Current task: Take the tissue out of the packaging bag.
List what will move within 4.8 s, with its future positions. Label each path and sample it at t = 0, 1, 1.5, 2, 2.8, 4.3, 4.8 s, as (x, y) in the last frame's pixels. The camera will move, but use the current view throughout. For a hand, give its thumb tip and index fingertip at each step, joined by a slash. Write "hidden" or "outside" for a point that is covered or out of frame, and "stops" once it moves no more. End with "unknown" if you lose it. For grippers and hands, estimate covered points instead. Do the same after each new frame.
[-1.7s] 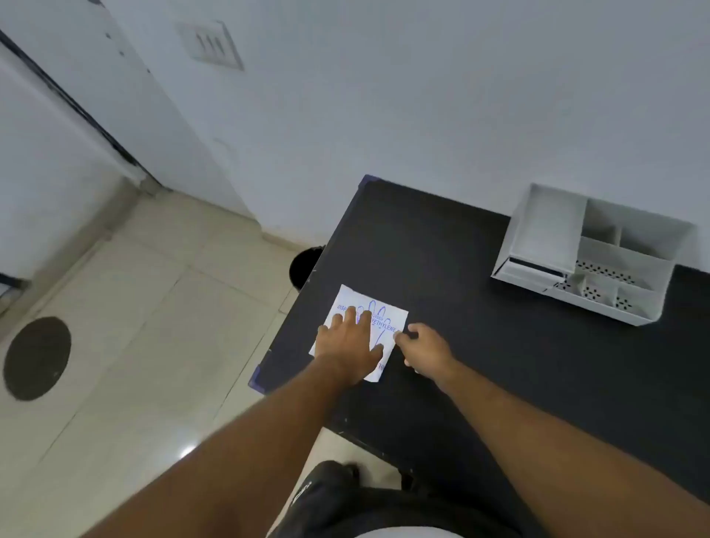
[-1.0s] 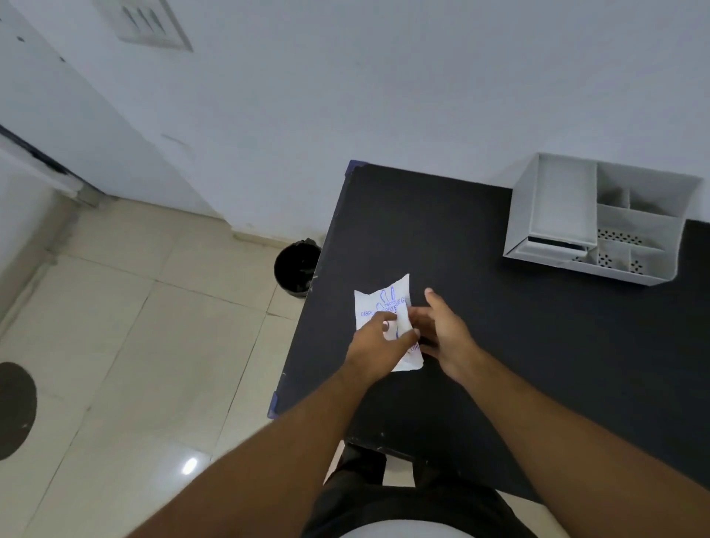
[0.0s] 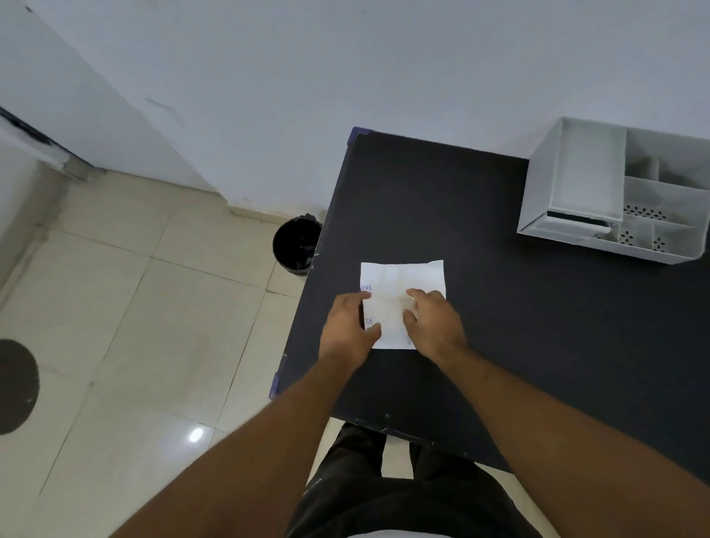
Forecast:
white packaging bag with blue print: (401, 304) (398, 309) (399, 315) (390, 258) (408, 297) (377, 274) (369, 267)
left hand: (379, 323)/(365, 294) (395, 329)/(377, 285) (366, 313)/(358, 300) (389, 266)/(389, 262) (354, 299)/(350, 296) (358, 267)/(342, 239) (424, 313)/(409, 277)
right hand: (408, 305)/(412, 286) (410, 294)/(410, 296) (398, 275)/(402, 260) (393, 300)/(402, 278) (438, 313)/(430, 320) (452, 302)/(450, 298) (431, 295)/(425, 286)

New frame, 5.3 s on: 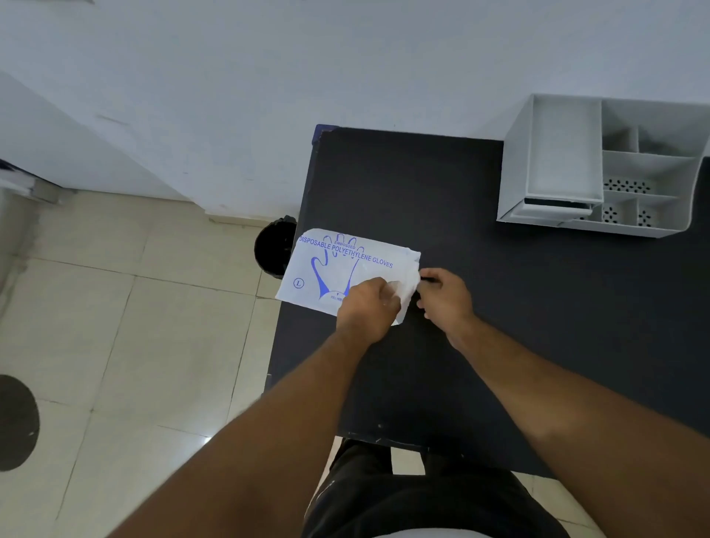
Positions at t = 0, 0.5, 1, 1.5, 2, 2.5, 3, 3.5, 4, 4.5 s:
white packaging bag with blue print: (348, 276) (348, 271) (354, 271) (351, 269) (345, 262) (351, 260) (359, 244) (362, 234) (356, 245) (343, 267)
folded white tissue: hidden hidden hidden (401, 287) (405, 279) (409, 275) (409, 267) (410, 265) (412, 272) (415, 278)
left hand: (395, 294)/(387, 299) (388, 292)/(379, 290) (391, 320)/(375, 288) (398, 310)/(384, 283) (385, 310)/(377, 273) (389, 304)/(378, 284) (391, 285)/(394, 293) (374, 282)/(375, 285) (389, 291)/(390, 258) (385, 295)/(369, 269)
right hand: (422, 283)/(417, 273) (410, 275)/(409, 277) (422, 269)/(418, 268) (412, 284)/(419, 271) (407, 284)/(408, 279) (419, 279)/(420, 274) (413, 274)/(414, 273) (418, 272)/(417, 269) (422, 278)/(419, 265) (439, 274)/(438, 269)

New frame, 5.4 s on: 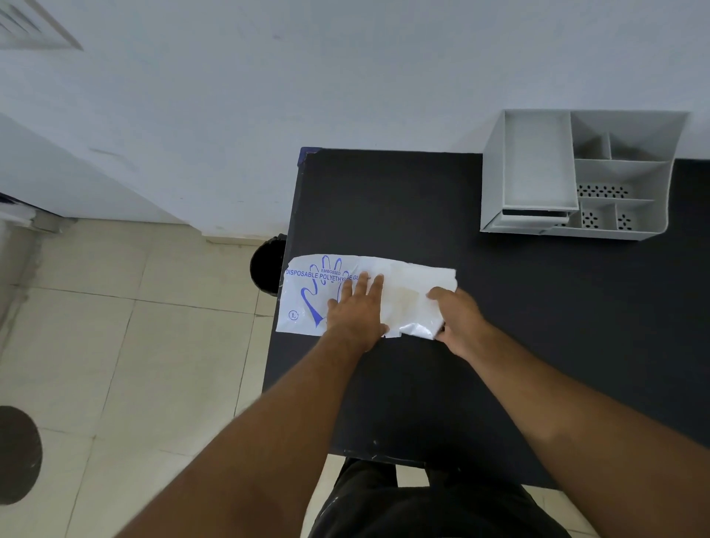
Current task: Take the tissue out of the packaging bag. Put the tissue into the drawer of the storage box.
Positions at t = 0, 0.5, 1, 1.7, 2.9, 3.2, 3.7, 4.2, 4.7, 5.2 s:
folded white tissue: (414, 300) (417, 298) (427, 301) (449, 302) (460, 206) (445, 201) (451, 217) (455, 247) (460, 263) (465, 261)
gray plastic storage box drawer: (535, 219) (535, 219) (535, 219) (535, 219) (535, 219) (535, 219) (536, 218) (534, 246) (536, 263) (538, 264)
left hand: (384, 325)/(376, 273) (379, 328)/(377, 275) (374, 329)/(375, 280) (382, 331)/(381, 282) (450, 213)/(443, 206) (443, 200)/(427, 198) (446, 210)/(440, 207) (445, 237)/(448, 238) (455, 253)/(456, 252) (461, 244)/(454, 239)
right hand: (427, 296)/(428, 286) (423, 312)/(427, 297) (441, 308)/(445, 295) (465, 301)/(466, 286) (530, 234)/(532, 225) (550, 226)/(547, 220) (536, 219)/(529, 232) (531, 273)/(524, 288) (537, 307)/(525, 310) (545, 311)/(537, 317)

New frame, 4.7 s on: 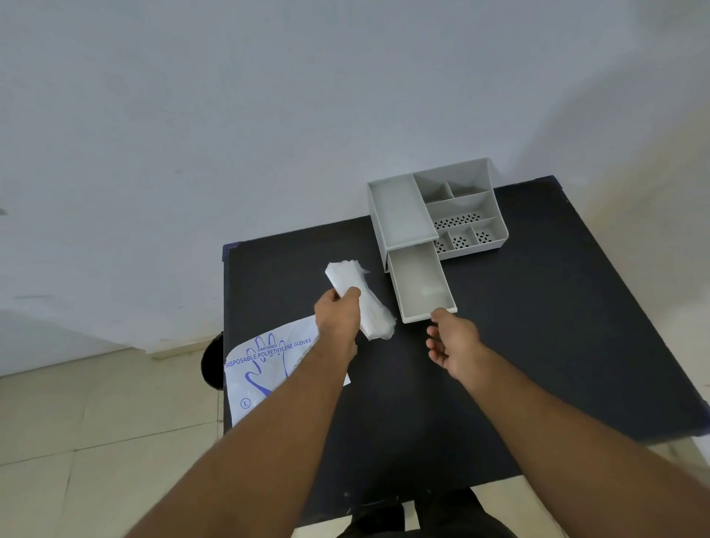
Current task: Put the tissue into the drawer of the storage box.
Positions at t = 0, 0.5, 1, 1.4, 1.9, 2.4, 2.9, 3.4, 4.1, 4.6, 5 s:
folded white tissue: (361, 300) (364, 296) (398, 272) (425, 276) (420, 283) (421, 282) (423, 281) (422, 280) (424, 273) stops
gray plastic storage box drawer: (420, 283) (421, 283) (431, 270) stops
left hand: (354, 293)/(355, 292) (356, 285)/(351, 282) (390, 244)/(405, 257) (375, 257)/(376, 262) (403, 272)/(401, 275) (402, 272)/(393, 268) (403, 275)/(393, 260) (407, 285)/(395, 289) (420, 291)/(414, 296) (419, 289)/(405, 278) (430, 285)/(417, 275)
right hand: (433, 317)/(427, 322) (438, 318)/(437, 325) (406, 252)/(393, 254) (435, 274)/(429, 274) (446, 278)/(442, 280) (439, 270)/(441, 264) (442, 266)/(443, 260) (446, 265)/(448, 257) (440, 270)/(441, 271) (433, 287)/(432, 268) (433, 290)/(438, 270)

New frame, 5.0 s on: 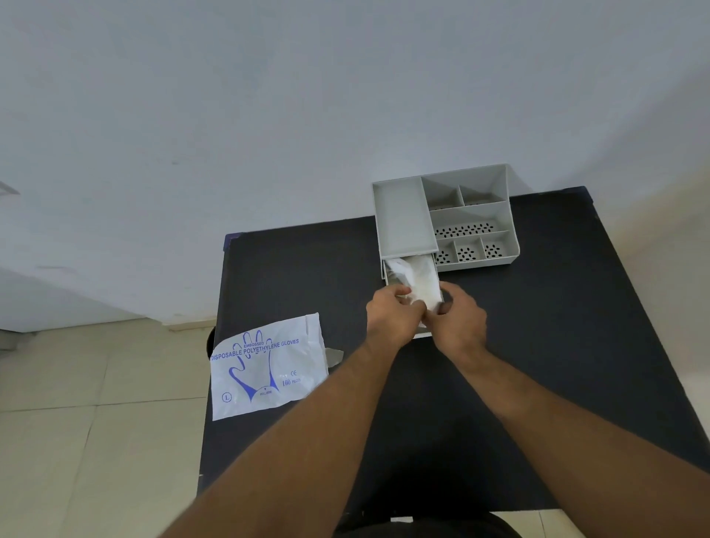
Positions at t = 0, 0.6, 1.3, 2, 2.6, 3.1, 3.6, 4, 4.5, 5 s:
folded white tissue: (419, 286) (417, 284) (411, 289) (406, 295) stops
left hand: (419, 304)/(408, 290) (420, 308)/(408, 286) (414, 304)/(408, 287) (407, 306)/(400, 306) (420, 307)/(398, 259) (403, 292)/(391, 279) (398, 293)/(397, 278) (401, 304)/(398, 271) (397, 301)/(395, 282) (392, 305)/(392, 265)
right hand: (422, 309)/(432, 287) (428, 303)/(420, 303) (421, 275)/(415, 265) (390, 276)/(408, 268) (401, 272)/(411, 267) (401, 269)/(411, 269) (411, 278)/(403, 260) (411, 269)/(411, 262) (407, 286)/(400, 296) (403, 312)/(401, 269)

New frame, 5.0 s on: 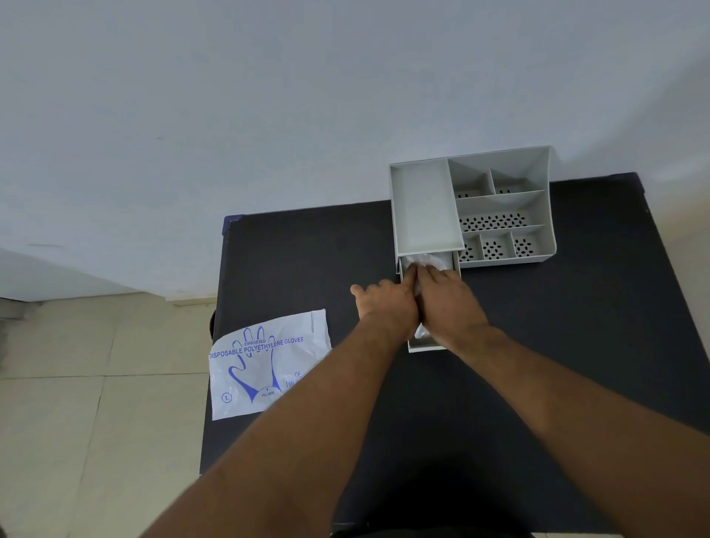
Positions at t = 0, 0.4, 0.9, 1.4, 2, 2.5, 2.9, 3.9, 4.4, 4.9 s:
folded white tissue: (425, 298) (427, 291) (427, 291) (427, 286) (431, 274) (427, 265) (428, 266) hidden hidden hidden
gray plastic storage box drawer: (433, 304) (433, 304) (432, 303) (431, 302) (434, 284) (432, 273) (430, 275) (429, 262) stops
left hand: (407, 307)/(409, 261) (413, 294)/(412, 262) (422, 339)/(411, 282) (418, 352)/(417, 295) (414, 321)/(419, 292) (416, 304)/(419, 289) (407, 303)/(416, 293) (406, 269)/(409, 241) (402, 258)/(402, 248) (403, 285)/(393, 244)
right hand: (419, 316)/(419, 267) (431, 312)/(430, 310) (414, 339)/(423, 295) (409, 347)/(419, 292) (420, 319)/(427, 290) (433, 302)/(432, 282) (441, 305)/(433, 279) (440, 270)/(438, 242) (440, 260)/(439, 244) (415, 294)/(421, 263)

